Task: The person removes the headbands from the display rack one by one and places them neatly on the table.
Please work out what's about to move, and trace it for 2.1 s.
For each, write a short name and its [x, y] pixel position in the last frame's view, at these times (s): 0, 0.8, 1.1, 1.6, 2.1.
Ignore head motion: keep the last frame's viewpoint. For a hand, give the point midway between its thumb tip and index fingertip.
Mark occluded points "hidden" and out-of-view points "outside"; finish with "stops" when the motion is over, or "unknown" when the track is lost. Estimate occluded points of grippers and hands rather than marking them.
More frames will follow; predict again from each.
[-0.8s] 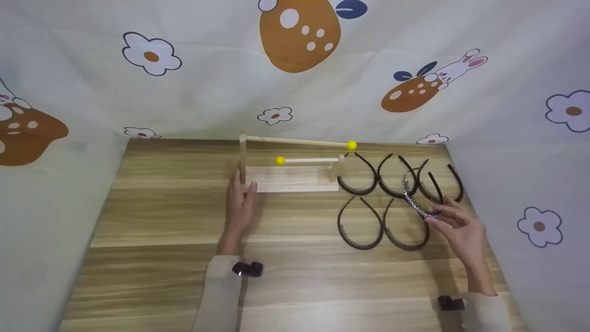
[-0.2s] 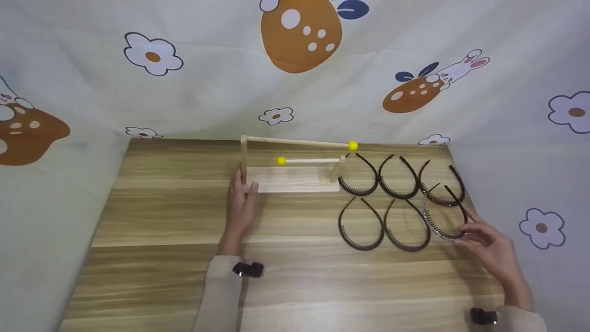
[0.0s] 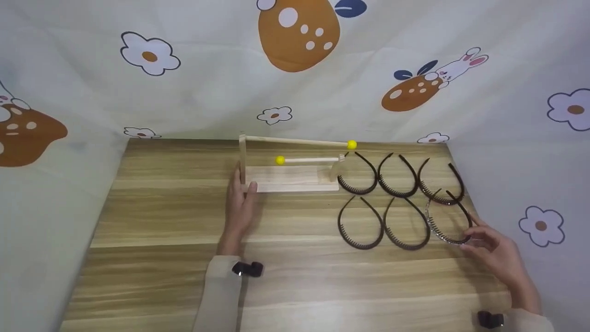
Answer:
black toothed headband with rhinestones: [449, 219] [455, 229] [455, 229] stops
right hand: [460, 245] [467, 254] [468, 256] [471, 261] [468, 262]

